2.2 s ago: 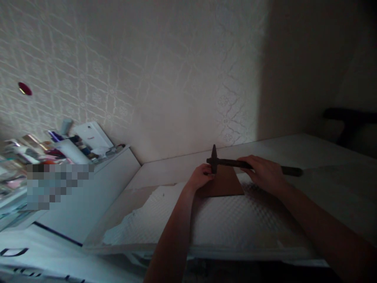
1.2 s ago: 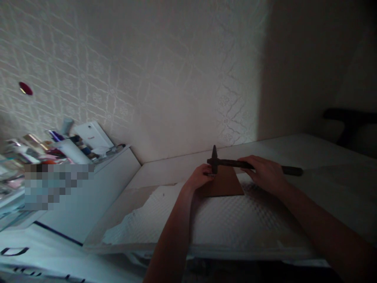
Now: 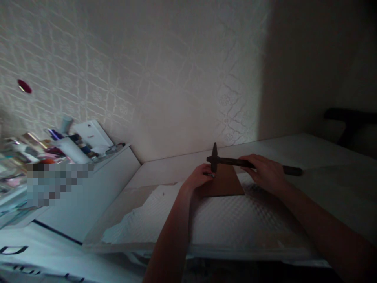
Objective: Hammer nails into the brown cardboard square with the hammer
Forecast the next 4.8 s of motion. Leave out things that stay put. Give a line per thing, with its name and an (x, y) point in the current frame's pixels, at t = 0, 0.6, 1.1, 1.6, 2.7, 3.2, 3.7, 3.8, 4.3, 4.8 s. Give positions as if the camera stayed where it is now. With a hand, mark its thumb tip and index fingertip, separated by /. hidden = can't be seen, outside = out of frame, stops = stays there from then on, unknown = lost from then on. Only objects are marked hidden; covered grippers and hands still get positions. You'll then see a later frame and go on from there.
left hand: (212, 180)/(215, 170) (215, 179)/(215, 171) (218, 178)/(216, 167) (215, 170)/(219, 167) (213, 168)/(213, 167) (216, 174)/(216, 173) (217, 177)/(215, 174) (217, 177)/(214, 175) (214, 176)/(215, 175) (214, 177)/(214, 173)

